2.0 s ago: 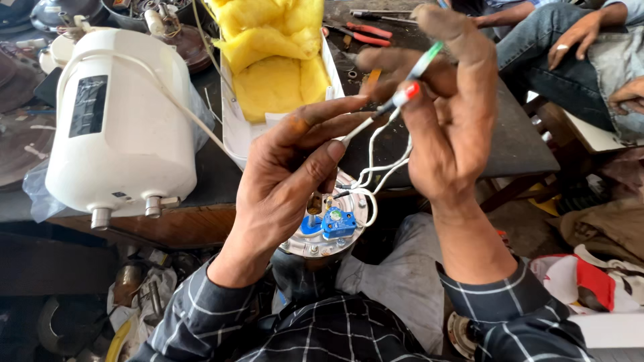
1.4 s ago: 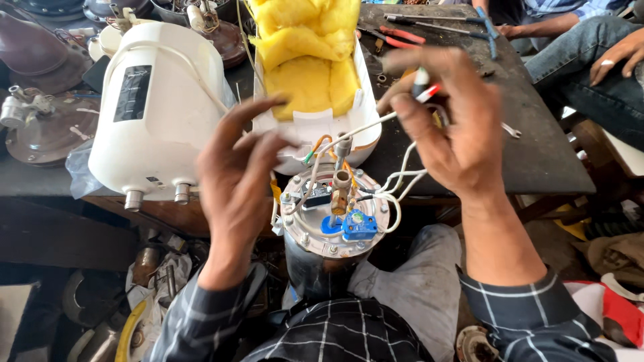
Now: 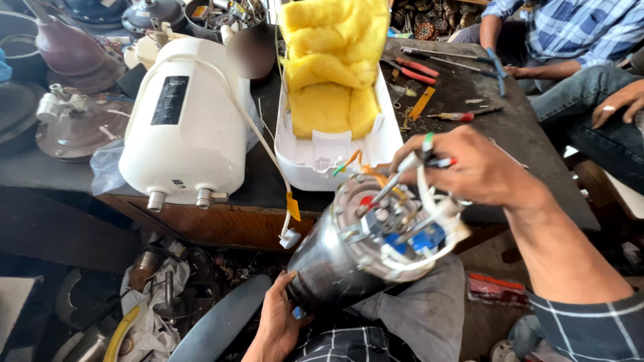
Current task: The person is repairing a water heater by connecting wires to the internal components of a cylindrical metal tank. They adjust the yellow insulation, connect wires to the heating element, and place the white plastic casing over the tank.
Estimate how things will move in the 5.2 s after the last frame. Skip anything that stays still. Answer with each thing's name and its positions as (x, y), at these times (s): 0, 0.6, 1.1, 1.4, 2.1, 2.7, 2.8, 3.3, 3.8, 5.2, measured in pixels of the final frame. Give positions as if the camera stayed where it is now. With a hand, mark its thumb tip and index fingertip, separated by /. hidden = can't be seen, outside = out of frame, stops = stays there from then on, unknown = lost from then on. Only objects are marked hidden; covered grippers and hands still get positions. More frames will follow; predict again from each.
steel water heater tank with wiring: (362, 251) (394, 251) (396, 264) (441, 241) (536, 116) (509, 86) (516, 88) (482, 104) (449, 130) (405, 110)
open white plastic casing half: (334, 119) (334, 119) (352, 133) (355, 134) (338, 152) (378, 194) stops
yellow insulation wool: (332, 66) (332, 66) (332, 66) (332, 66) (332, 66) (355, 71) (356, 70) (370, 68) (379, 74) (446, 17)
left hand: (290, 274)/(295, 274) (329, 300)/(311, 261) (354, 201)/(367, 171) (352, 202)/(368, 172) (364, 203)/(352, 198) (337, 155)/(344, 153) (331, 173)/(327, 165) (324, 55)/(327, 57) (349, 118)/(369, 96) (426, 6)/outside
right hand: (408, 177)/(397, 168) (462, 163)/(439, 167) (483, 192)/(455, 186) (518, 154)/(494, 149) (517, 153)/(493, 147) (634, 66)/(586, 69) outside/(602, 56) outside outside (419, 125)/(447, 114)

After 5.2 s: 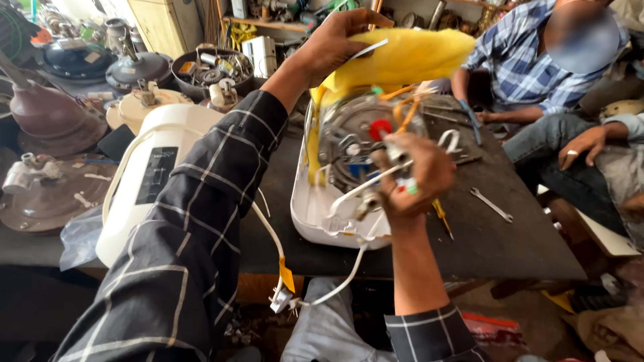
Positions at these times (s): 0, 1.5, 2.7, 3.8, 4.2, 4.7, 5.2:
steel water heater tank with wiring: (360, 139) (344, 151) (344, 151) (354, 185) (354, 182) stops
open white plastic casing half: (327, 186) (327, 186) (314, 220) (352, 203) (353, 199) stops
yellow insulation wool: (392, 60) (367, 87) (365, 145) stops
left hand: (376, 51)/(389, 28) (311, 79)/(298, 65) (266, 250)/(243, 206) (331, 248)/(303, 209) (336, 248)/(306, 206) stops
right hand: (372, 151)/(395, 140) (381, 221)/(390, 195) (395, 287)/(410, 250) (357, 283)/(396, 238) (355, 275)/(394, 231) (357, 267)/(393, 228) (362, 265)/(391, 225)

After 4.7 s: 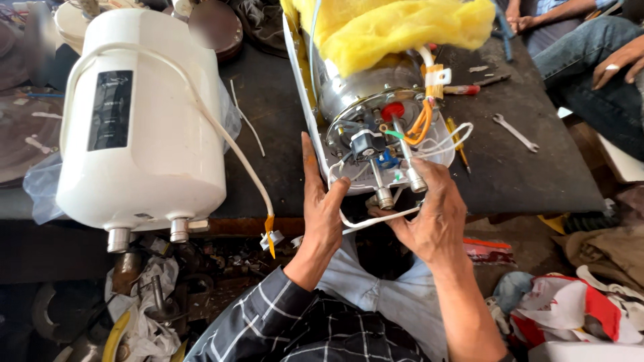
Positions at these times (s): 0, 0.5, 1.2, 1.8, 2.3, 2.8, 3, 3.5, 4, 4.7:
steel water heater tank with wiring: (370, 97) (370, 93) (377, 96) (377, 96) (361, 85) (343, 71) (339, 68) (340, 75) (341, 71) (352, 76)
open white plastic casing half: (368, 121) (368, 118) (375, 119) (375, 119) (360, 109) (341, 98) (338, 97) (334, 104) (335, 99) (344, 103)
left hand: (347, 183)/(306, 135) (346, 181)/(308, 132) (331, 188)/(304, 142) (376, 225)/(351, 173) (348, 191)/(357, 160) (339, 180)/(329, 141) (336, 177)/(320, 139) (337, 181)/(309, 137) (341, 179)/(309, 135) (344, 178)/(334, 136)
right hand: (371, 207)/(421, 160) (376, 205)/(418, 157) (401, 228)/(441, 162) (445, 188)/(450, 169) (392, 185)/(417, 153) (383, 166)/(393, 147) (390, 166)/(398, 145) (346, 170)/(363, 131) (361, 150)/(378, 125) (377, 159)/(396, 138)

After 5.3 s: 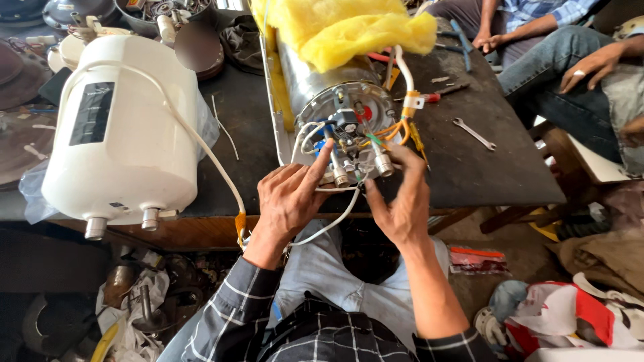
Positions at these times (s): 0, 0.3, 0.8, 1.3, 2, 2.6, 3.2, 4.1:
steel water heater tank with wiring: (334, 93) (338, 93) (337, 92) (336, 86) (330, 88) (319, 96) (332, 119) (320, 151)
open white plastic casing half: (326, 115) (330, 114) (325, 114) (325, 114) (325, 114) (325, 114) (325, 114) (319, 166)
left hand: (333, 189)/(328, 138) (334, 188)/(326, 142) (329, 181)/(326, 143) (325, 178)/(322, 135) (326, 180)/(310, 134) (329, 185)/(309, 138) (326, 216)/(310, 166) (319, 264)/(224, 202)
right hand: (368, 177)/(393, 152) (358, 184)/(402, 137) (368, 167)/(418, 110) (419, 160)/(461, 126) (465, 166)/(483, 142) (366, 124)/(367, 116) (412, 158)/(410, 135) (369, 261)/(380, 241)

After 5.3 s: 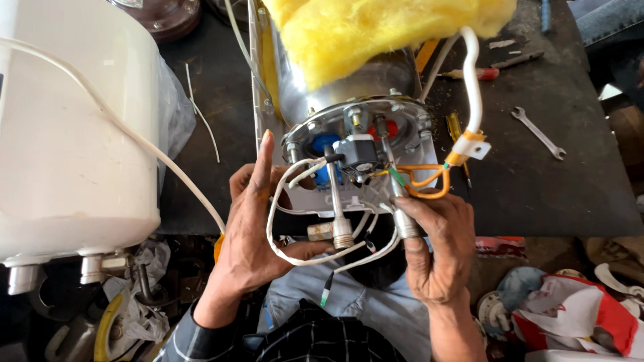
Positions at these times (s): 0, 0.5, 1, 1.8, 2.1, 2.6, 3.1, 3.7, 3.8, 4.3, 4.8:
steel water heater tank with wiring: (350, 101) (335, 88) (315, 85) (330, 87) (348, 89) (352, 88) (355, 87) (355, 88) (354, 87) (359, 90) (358, 93)
open white plastic casing half: (342, 126) (329, 114) (315, 113) (323, 113) (333, 114) (334, 113) (339, 113) (342, 114) (343, 113) (350, 113) (350, 116)
left hand: (336, 254)/(265, 137) (311, 237)/(242, 123) (288, 226)/(222, 116) (306, 238)/(241, 135) (322, 238)/(248, 159) (334, 235)/(256, 163) (339, 233)/(271, 148) (334, 231)/(283, 125) (331, 233)/(285, 123) (334, 234)/(293, 125) (327, 234)/(287, 133)
right hand: (407, 239)/(404, 198) (360, 231)/(378, 179) (336, 216)/(353, 171) (368, 221)/(380, 178) (383, 230)/(400, 183) (386, 229)/(408, 183) (391, 225)/(414, 181) (388, 224)/(406, 175) (385, 224)/(405, 176) (393, 223)/(419, 186) (386, 229)/(398, 186)

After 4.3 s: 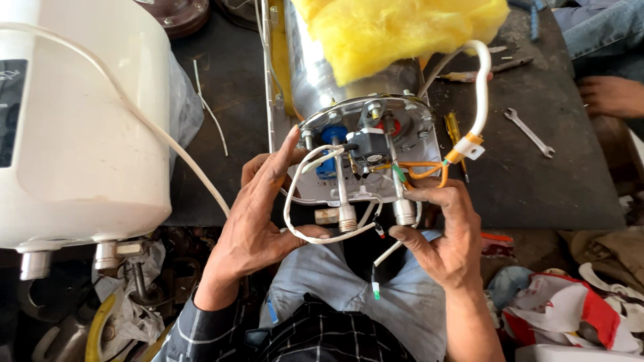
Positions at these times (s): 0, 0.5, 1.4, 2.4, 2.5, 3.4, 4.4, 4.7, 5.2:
left hand: (331, 240)/(291, 129) (323, 241)/(285, 137) (323, 234)/(239, 117) (323, 227)/(277, 115) (322, 225)/(284, 114) (313, 223)/(281, 116) (314, 208)/(276, 99) (306, 203)/(275, 97) (386, 223)/(411, 175)
right hand: (389, 230)/(415, 193) (382, 236)/(394, 193) (369, 247)/(386, 195) (373, 230)/(403, 186) (392, 221)/(406, 183) (424, 158)/(434, 138) (463, 129)/(465, 116) (455, 153)/(461, 144) (434, 179)/(418, 163)

